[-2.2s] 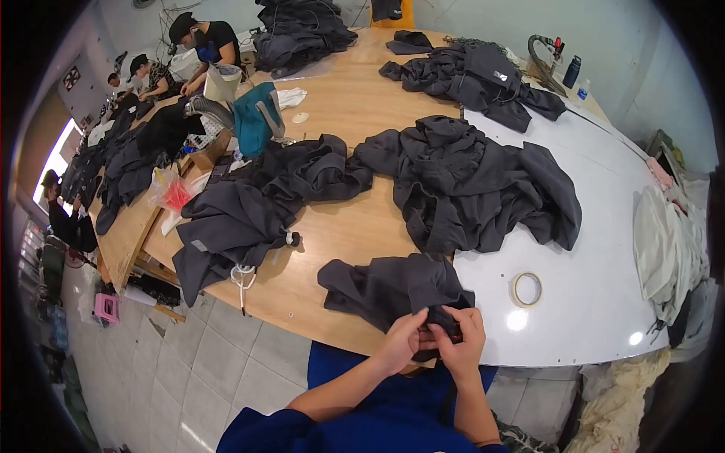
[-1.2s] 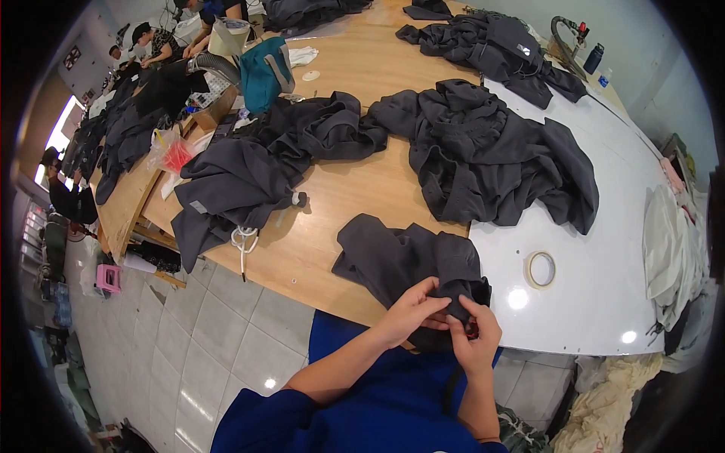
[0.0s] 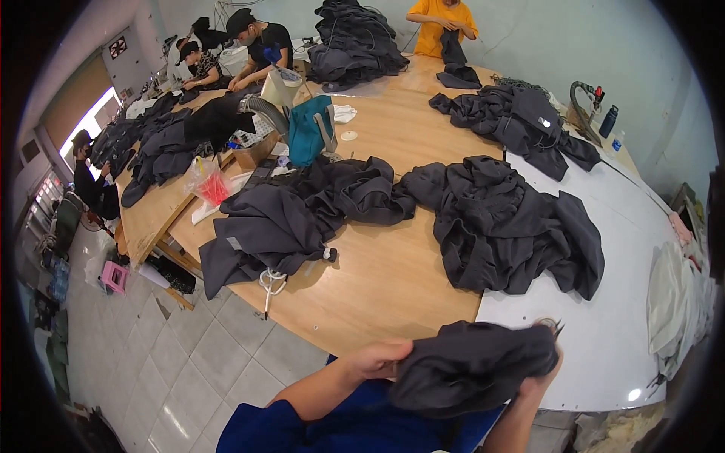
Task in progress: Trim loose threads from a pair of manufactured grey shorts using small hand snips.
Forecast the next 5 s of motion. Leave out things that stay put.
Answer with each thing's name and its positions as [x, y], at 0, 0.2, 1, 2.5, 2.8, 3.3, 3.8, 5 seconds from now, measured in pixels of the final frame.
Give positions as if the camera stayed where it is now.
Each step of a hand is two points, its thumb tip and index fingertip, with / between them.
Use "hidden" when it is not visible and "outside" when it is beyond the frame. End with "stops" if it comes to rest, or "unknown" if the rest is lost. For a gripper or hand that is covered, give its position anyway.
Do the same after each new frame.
grey shorts: [473, 366] [487, 308] [438, 318] [438, 326] stops
red thread snips: [556, 332] [541, 282] hidden [476, 371] [484, 373] [482, 375] [468, 371] [450, 417]
left hand: [402, 341]/[436, 348] [439, 319]/[466, 314] [422, 334]/[448, 331] [436, 354]/[445, 340] [441, 355]/[447, 344] unknown
right hand: [554, 332]/[541, 327] [556, 253]/[542, 242] [447, 375]/[455, 367] [467, 377]/[477, 362] [467, 375]/[476, 363] [468, 375]/[476, 361] [466, 374]/[474, 363] [435, 400]/[441, 397]

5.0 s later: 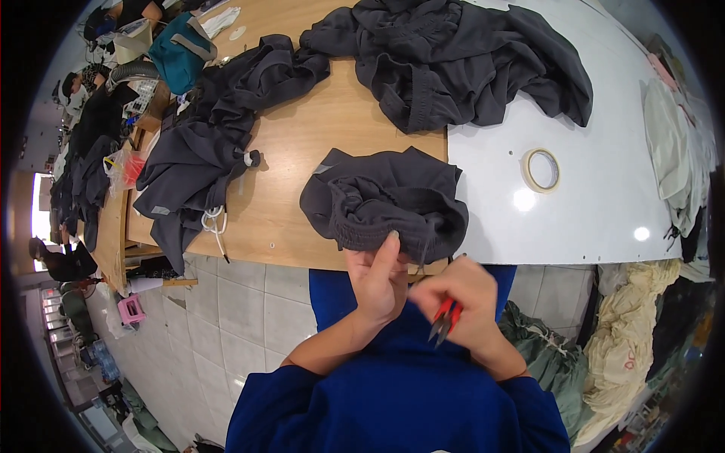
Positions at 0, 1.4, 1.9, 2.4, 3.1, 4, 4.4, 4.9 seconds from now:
red thread snips: [445, 318] [454, 247] [450, 248] [452, 247] [449, 248] [458, 253] [460, 252] [452, 253]
left hand: [390, 239]/[376, 211] [372, 232]/[382, 207] [379, 233]/[385, 207] [382, 236]/[388, 208] [385, 237]/[394, 214] [395, 240]/[400, 219] [395, 242]/[399, 220] [402, 243]/[404, 222]
right hand: [419, 298]/[424, 295] [451, 260]/[462, 235] [448, 260]/[458, 238] [451, 259]/[462, 235] [451, 261]/[462, 238] [455, 265]/[467, 241] [457, 266]/[471, 241] [457, 262]/[464, 242]

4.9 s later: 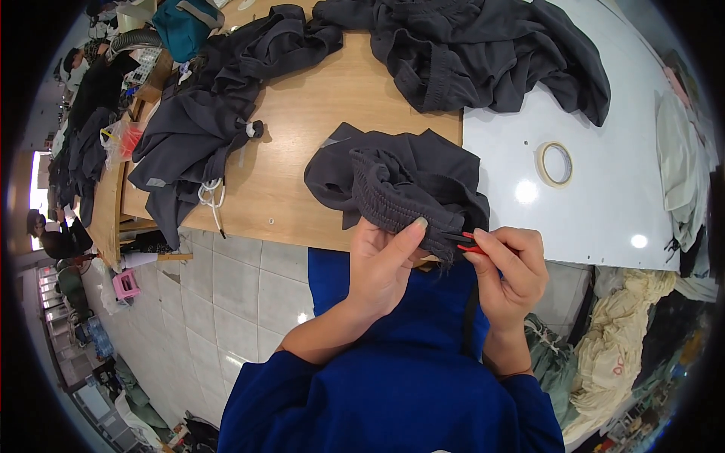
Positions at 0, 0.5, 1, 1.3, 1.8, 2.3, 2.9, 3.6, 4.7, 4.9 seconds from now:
red thread snips: [467, 241] [471, 241] [478, 245] [480, 244] [468, 291] [466, 271] [478, 304] [462, 318] [480, 253] [480, 253]
left hand: [416, 227]/[419, 204] [415, 225]/[419, 204] [404, 219]/[410, 201] [406, 218]/[408, 198] [413, 197]/[408, 179] [421, 218]/[425, 192] [414, 214]/[418, 191] [426, 226]/[423, 202] [429, 232]/[426, 205] [429, 232]/[424, 205]
right hand: [470, 251]/[481, 231] [467, 253]/[483, 231] [472, 258]/[489, 233] [471, 259]/[489, 229] [451, 259]/[460, 261] [443, 247]/[457, 232] [440, 321]/[460, 265] [426, 325]/[437, 302] [472, 263]/[485, 238] [478, 264]/[489, 239]

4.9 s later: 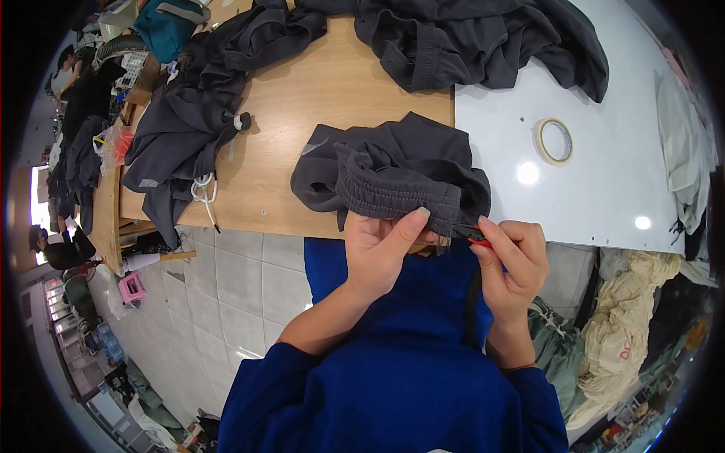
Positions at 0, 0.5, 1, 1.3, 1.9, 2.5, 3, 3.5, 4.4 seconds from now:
red thread snips: [476, 236] [474, 234] [475, 237] [473, 237] [484, 243] [476, 322] [461, 322] [484, 230] [476, 233]
left hand: [418, 215]/[413, 185] [420, 218]/[414, 188] [423, 219]/[418, 191] [424, 220]/[419, 190] [415, 217]/[412, 189] [416, 215]/[415, 190] [410, 211]/[409, 185] [411, 217]/[413, 191] [422, 222]/[423, 200]
right hand: [474, 247]/[484, 220] [472, 245]/[483, 218] [472, 248]/[485, 221] [468, 249]/[483, 221] [475, 259]/[491, 224] [433, 302]/[449, 268] [432, 297]/[443, 274] [468, 245]/[488, 206] [472, 244]/[481, 214]

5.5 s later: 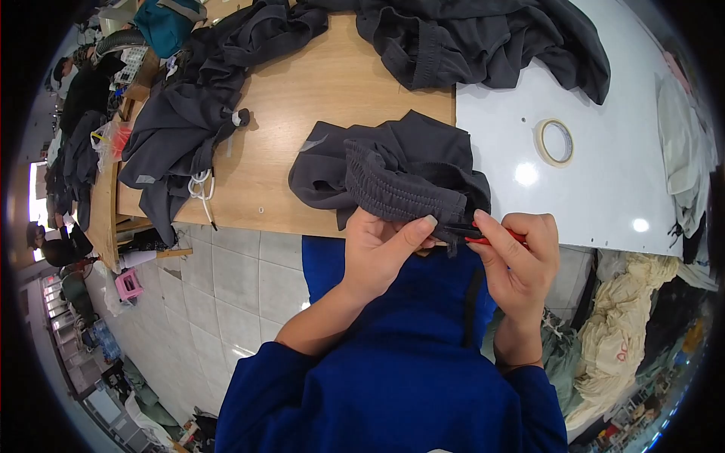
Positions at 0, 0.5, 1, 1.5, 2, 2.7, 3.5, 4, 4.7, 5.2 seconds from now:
red thread snips: [476, 233] [484, 231] [457, 272] [474, 279] [476, 235] stops
left hand: [426, 224]/[426, 201] [421, 219]/[421, 196] [428, 207]/[424, 183] [414, 200]/[410, 176] [412, 202]/[414, 184] [417, 207]/[413, 183] [418, 208]/[414, 183] [419, 214]/[417, 191] [424, 221]/[422, 198] [425, 222]/[424, 197]
right hand: [476, 247]/[483, 216] [472, 248]/[488, 211] [439, 248]/[452, 247] [442, 299]/[459, 257] [465, 248]/[480, 215] [466, 247]/[480, 219] stops

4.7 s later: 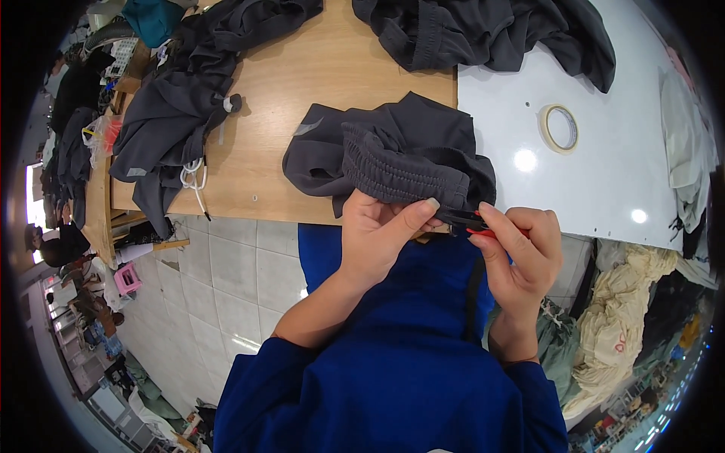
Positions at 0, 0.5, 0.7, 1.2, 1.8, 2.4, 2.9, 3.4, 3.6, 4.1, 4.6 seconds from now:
grey shorts: [391, 154] [392, 154] [391, 153] [392, 153] [391, 151] [392, 154] [393, 154] [387, 155] [387, 157] [395, 159] [403, 175]
red thread snips: [476, 223] [476, 224] [476, 224] [479, 223] [496, 217] [483, 242] [451, 294] [442, 285] [469, 280] [499, 234] [509, 171]
left hand: [426, 208]/[424, 183] [427, 209]/[426, 183] [428, 208]/[426, 180] [430, 208]/[429, 180] [423, 200]/[423, 175] [422, 202]/[421, 176] [374, 177]/[391, 160] [380, 192]/[385, 168] [385, 196]/[390, 172] [356, 187]/[347, 154] [416, 200]/[428, 186]

